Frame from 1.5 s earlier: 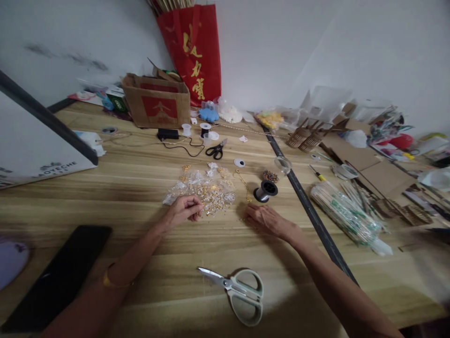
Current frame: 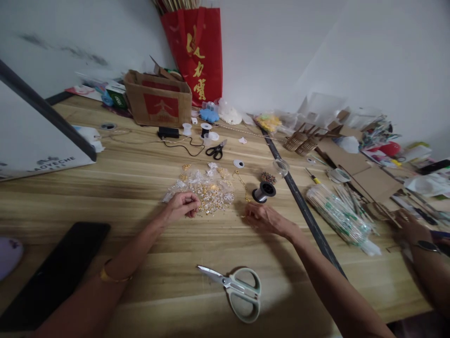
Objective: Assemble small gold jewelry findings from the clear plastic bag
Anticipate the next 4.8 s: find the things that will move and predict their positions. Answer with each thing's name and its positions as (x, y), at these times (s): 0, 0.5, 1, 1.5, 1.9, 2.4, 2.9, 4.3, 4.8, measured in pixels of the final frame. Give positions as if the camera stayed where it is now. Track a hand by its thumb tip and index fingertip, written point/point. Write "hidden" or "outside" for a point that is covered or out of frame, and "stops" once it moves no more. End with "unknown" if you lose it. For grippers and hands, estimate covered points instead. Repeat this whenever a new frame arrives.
thin clear line with small gold findings: (241, 217) (233, 216) (229, 216) (225, 223) (227, 226) (229, 228) (230, 227) (207, 237) (210, 232)
left hand: (204, 204)/(198, 206) (203, 204)/(197, 205) (202, 204)/(196, 205) (203, 220)/(197, 219) (208, 226)/(202, 225) (204, 225)/(198, 224) (203, 228)/(198, 227) (207, 231)/(204, 231) (212, 227)/(209, 230)
right hand: (248, 217)/(249, 219) (248, 215)/(247, 216) (249, 224)/(248, 226) (247, 235)/(245, 238) (242, 242)/(243, 247) (243, 244)/(243, 249) (243, 242)/(245, 243) (212, 249)/(211, 254) (214, 242)/(217, 245)

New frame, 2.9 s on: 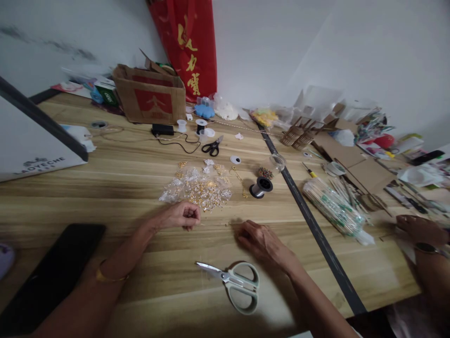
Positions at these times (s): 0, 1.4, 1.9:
thin clear line with small gold findings: (228, 223) (205, 234) (208, 229)
left hand: (200, 225)/(195, 224) (204, 229)/(202, 229) (209, 225)/(206, 227)
right hand: (241, 238)/(243, 238) (210, 246)/(209, 251) (212, 239)/(215, 241)

